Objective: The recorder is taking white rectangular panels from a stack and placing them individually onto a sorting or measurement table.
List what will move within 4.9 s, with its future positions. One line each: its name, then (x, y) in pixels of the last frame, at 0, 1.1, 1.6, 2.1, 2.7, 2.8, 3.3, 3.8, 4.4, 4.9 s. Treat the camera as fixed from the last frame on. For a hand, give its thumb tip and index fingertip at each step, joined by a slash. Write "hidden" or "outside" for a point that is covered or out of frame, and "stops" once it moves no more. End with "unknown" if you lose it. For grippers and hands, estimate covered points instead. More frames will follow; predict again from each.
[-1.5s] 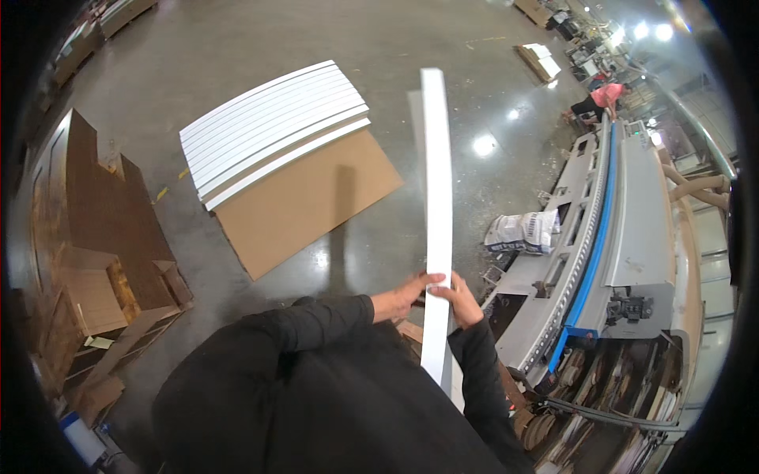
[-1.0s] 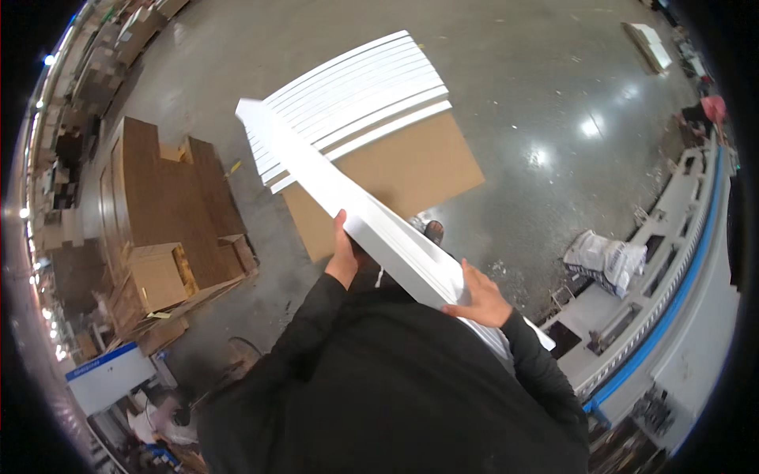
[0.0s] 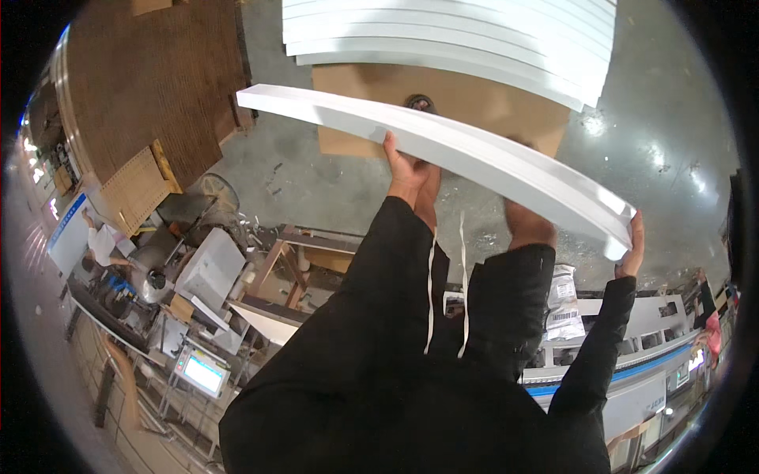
bundle of long white panels: (448, 145) (490, 86) (489, 86) (477, 79) (446, 69) (443, 68) (445, 68) (474, 73) (434, 69) (431, 83)
left hand: (385, 131)/(409, 119) (417, 68)/(423, 72) (421, 63)/(427, 64) (405, 63)/(421, 58) (386, 59)/(378, 63) (385, 61)/(371, 63) (390, 61)/(358, 70) (404, 56)/(364, 65) (397, 50)/(352, 62) (396, 60)/(406, 69)
right hand: (640, 224)/(635, 211) (601, 117)/(589, 114) (602, 127)/(580, 125) (608, 115)/(590, 114) (600, 118)/(606, 120) (595, 117)/(603, 119) (591, 110)/(600, 113) (593, 105)/(605, 110) (580, 111)/(588, 114) (589, 120)/(583, 113)

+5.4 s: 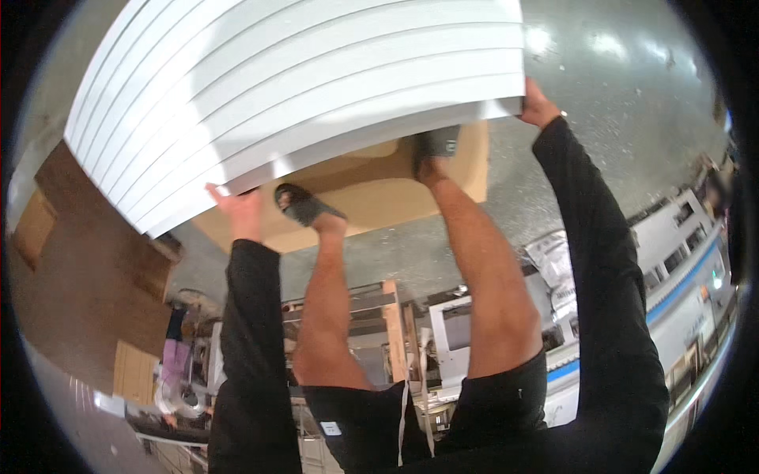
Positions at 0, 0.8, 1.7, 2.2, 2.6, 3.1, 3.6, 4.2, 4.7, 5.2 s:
bundle of long white panels: (318, 136) (289, 158) (266, 163) (274, 169) (289, 155) (298, 158) (237, 187) stops
left hand: (206, 182)/(228, 163) (200, 214)/(198, 224) (157, 215)/(158, 212) (157, 218)/(161, 213) (154, 221)/(160, 218) (218, 181)/(228, 172) (305, 274)/(316, 264) (301, 375)/(305, 360) (332, 379)/(328, 371) (292, 394)/(283, 387)
right hand: (511, 68)/(493, 72) (513, 111)/(514, 99) (558, 98)/(551, 92) (557, 93)/(553, 90) (543, 95)/(545, 91) (514, 100)/(502, 104) (533, 200)/(530, 191) (615, 189)/(596, 149) (303, 316)/(259, 282) (185, 314)/(178, 313)

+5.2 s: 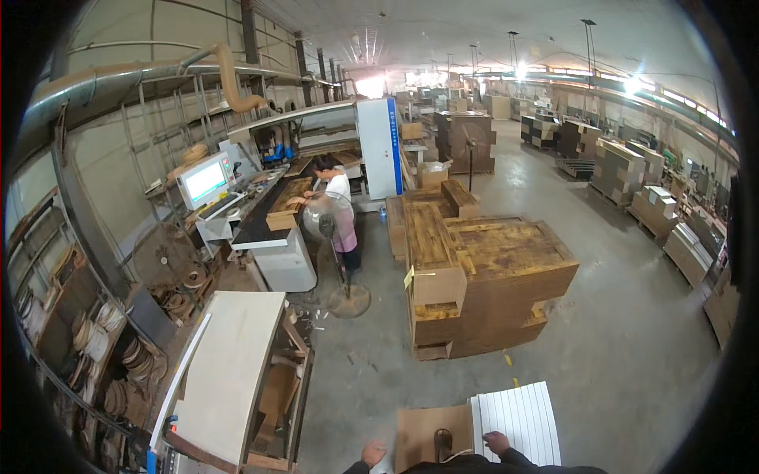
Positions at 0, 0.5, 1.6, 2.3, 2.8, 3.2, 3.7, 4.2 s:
long narrow white panel: (177, 379) (177, 379) (177, 379) (177, 379) (177, 379) (211, 315) (227, 359) (239, 388)
left hand: (393, 449)/(393, 441) (379, 421)/(378, 417) (335, 382)/(330, 377) (265, 376)/(260, 377) (241, 416)/(224, 425) (243, 419)/(224, 430) (222, 419)/(209, 429) (234, 435)/(228, 432)
right hand: (482, 441)/(482, 435) (411, 391)/(409, 392) (433, 407)/(431, 397) (307, 371)/(308, 371) (219, 344)/(211, 335) (215, 327)/(206, 324) (232, 378)/(226, 375) (256, 362)/(250, 361)

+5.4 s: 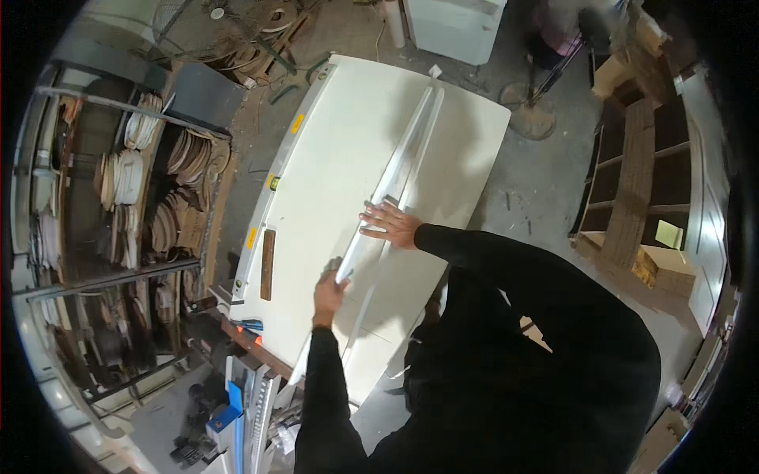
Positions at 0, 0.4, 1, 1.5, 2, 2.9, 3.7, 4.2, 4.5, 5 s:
long narrow white panel: (388, 245) (392, 236) (406, 247) (389, 279) (390, 270) (397, 260) (395, 276) (401, 284) (409, 269) (412, 261)
long narrow white panel: (362, 237) (390, 231) (403, 245) (386, 279) (388, 270) (394, 258) (391, 277) (396, 283) (405, 267) (408, 260)
long narrow white panel: hidden hidden hidden hidden hidden (230, 376) (230, 376) (230, 376) (230, 376) (274, 287)
left hand: (345, 281)/(337, 268) (376, 302)/(362, 290) (382, 315)/(365, 305) (386, 298)/(373, 293) (384, 294)/(371, 292) unknown
right hand: (384, 237)/(360, 230) (401, 222)/(391, 213) (445, 123)/(453, 105) (458, 105)/(463, 94) (461, 104)/(467, 88) (462, 106)/(466, 93) (417, 245)/(402, 239) (428, 243)/(411, 234) (427, 247)/(412, 237) (414, 249)/(407, 244)

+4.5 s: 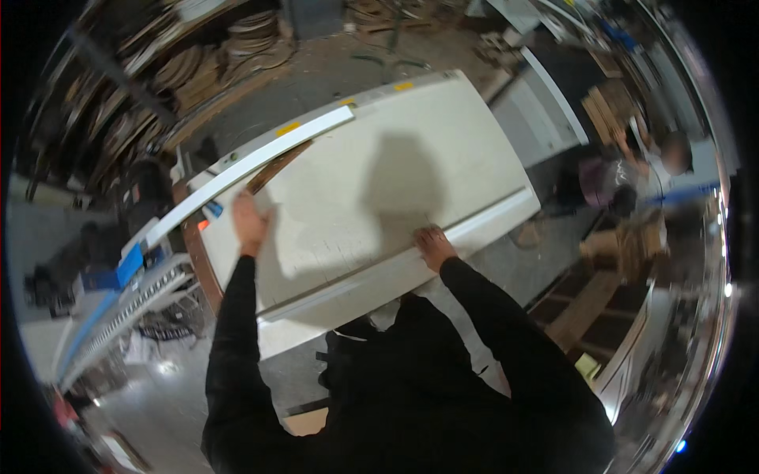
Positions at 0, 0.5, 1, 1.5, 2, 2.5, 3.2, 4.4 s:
long narrow white panel: (397, 261) (408, 256) (418, 251) (427, 242) (425, 240) (442, 236) (433, 241) (370, 270)
long narrow white panel: (396, 257) (407, 252) (416, 248) (426, 238) (424, 237) (441, 233) (432, 238) (369, 268)
long narrow white panel: (225, 178) (287, 178) (390, 215) (434, 234) (433, 232) (455, 228) (445, 233) (363, 272)
left hand: (275, 207)/(252, 188) (272, 195)/(268, 175) (394, 219)/(383, 206) (400, 247)/(401, 237) (395, 249)/(391, 242) (399, 248)/(394, 246) (410, 258)/(401, 238) (250, 298)/(228, 295)
right hand: (423, 255)/(418, 238) (415, 248)/(413, 240) (414, 248)/(402, 226) (402, 244)/(396, 229) (469, 214)/(486, 191) (502, 197)/(519, 191) (496, 202)/(514, 187) (432, 248)/(425, 229)

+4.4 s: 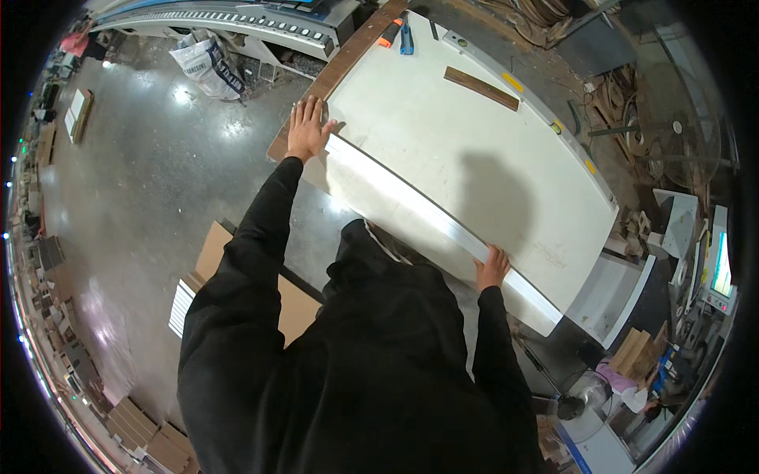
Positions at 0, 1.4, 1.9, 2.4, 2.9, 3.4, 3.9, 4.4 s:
left hand: (335, 122)/(322, 99) (328, 126)/(325, 129) (327, 127)/(324, 129) (330, 134)/(324, 123) (331, 132)/(344, 142) (342, 129)/(336, 153) (349, 133)/(331, 154) (361, 139)/(339, 159)

